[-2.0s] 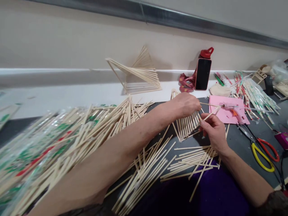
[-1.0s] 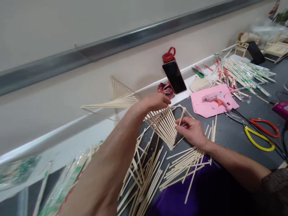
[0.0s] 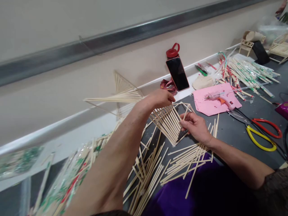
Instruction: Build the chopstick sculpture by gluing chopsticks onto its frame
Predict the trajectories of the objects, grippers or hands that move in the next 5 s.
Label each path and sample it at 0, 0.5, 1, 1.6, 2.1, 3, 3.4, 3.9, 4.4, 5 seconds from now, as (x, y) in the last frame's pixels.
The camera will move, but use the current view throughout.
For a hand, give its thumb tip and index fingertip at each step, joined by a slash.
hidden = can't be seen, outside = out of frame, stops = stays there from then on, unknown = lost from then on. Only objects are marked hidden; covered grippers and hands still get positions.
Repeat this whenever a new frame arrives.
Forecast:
right hand: (123, 124)/(122, 121) (124, 128)/(121, 123) (124, 127)/(122, 122) (126, 125)/(124, 121) (126, 125)/(124, 123) (125, 126)/(122, 123) stops

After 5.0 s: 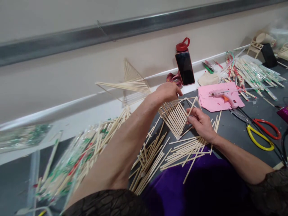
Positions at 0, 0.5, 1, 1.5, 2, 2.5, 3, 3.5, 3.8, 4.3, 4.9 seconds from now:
partly built chopstick sculpture: (176, 115) (176, 116) (176, 118) (176, 119) (175, 122) (176, 120) (176, 116) (178, 108) stops

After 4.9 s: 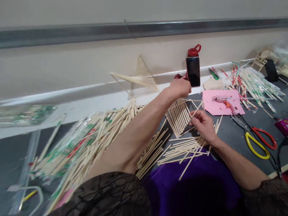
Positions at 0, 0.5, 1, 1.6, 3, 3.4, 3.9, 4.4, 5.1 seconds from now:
left hand: (128, 97)/(132, 96) (136, 97)/(138, 99) (129, 103)/(133, 101) (134, 95)/(136, 97) (119, 118)/(115, 112) (118, 111)/(126, 112) (119, 107)/(130, 107) stops

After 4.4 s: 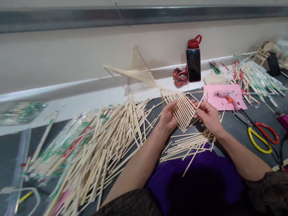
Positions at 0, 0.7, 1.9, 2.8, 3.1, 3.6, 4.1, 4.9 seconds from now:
partly built chopstick sculpture: (184, 107) (185, 107) (191, 114) (190, 110) (187, 103) (183, 100) (180, 99) (179, 98)
pink hot glue gun: (228, 95) (228, 95) (228, 95) (281, 78) (253, 93) (233, 106) (228, 110) (225, 107)
right hand: (138, 111)/(137, 108) (139, 112)/(137, 109) (192, 95)/(189, 98) (186, 91)/(186, 93) (177, 115)/(177, 107) (168, 125)/(167, 123) (165, 128)/(162, 123) (163, 127)/(162, 117)

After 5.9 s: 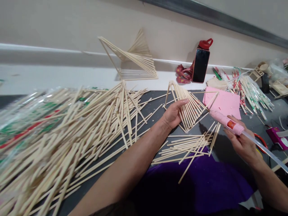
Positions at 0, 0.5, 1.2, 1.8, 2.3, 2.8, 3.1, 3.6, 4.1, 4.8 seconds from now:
partly built chopstick sculpture: (189, 107) (193, 114) (195, 113) (193, 111) (193, 110) (192, 110) (191, 111) (192, 114) (192, 118) (174, 123)
pink hot glue gun: (227, 122) (268, 108) (235, 110) stops
left hand: (132, 103)/(138, 102) (131, 102)/(137, 102) (132, 104)/(137, 103) (132, 104)/(138, 102) (132, 104)/(139, 102) (132, 103)/(138, 104) (132, 103)/(138, 103) (132, 103)/(137, 103) (132, 104)/(133, 103) (127, 96)/(126, 96)
right hand: (167, 132)/(166, 120) (190, 110)/(188, 112) (170, 107)/(167, 108) (153, 113)/(147, 110) (154, 114)/(146, 112) (152, 115)/(145, 112) (151, 115)/(145, 112) (152, 115)/(145, 111) (161, 108)/(162, 111) (157, 108)/(150, 105)

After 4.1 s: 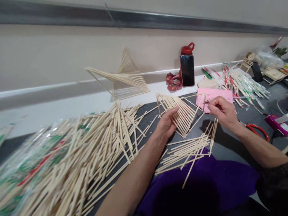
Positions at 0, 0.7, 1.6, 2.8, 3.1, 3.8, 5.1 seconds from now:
partly built chopstick sculpture: (182, 112) (169, 119) (173, 118) (171, 110) (170, 102) (169, 96) (166, 94)
left hand: (123, 110)/(125, 108) (118, 103)/(117, 103) (124, 105)/(122, 105) (124, 105)/(122, 107) stops
right hand: (151, 108)/(153, 111) (146, 110)/(140, 108) (133, 105)/(133, 106) (133, 107)/(128, 107) (134, 107)/(130, 108) (136, 106)/(134, 107) (135, 105)/(134, 107)

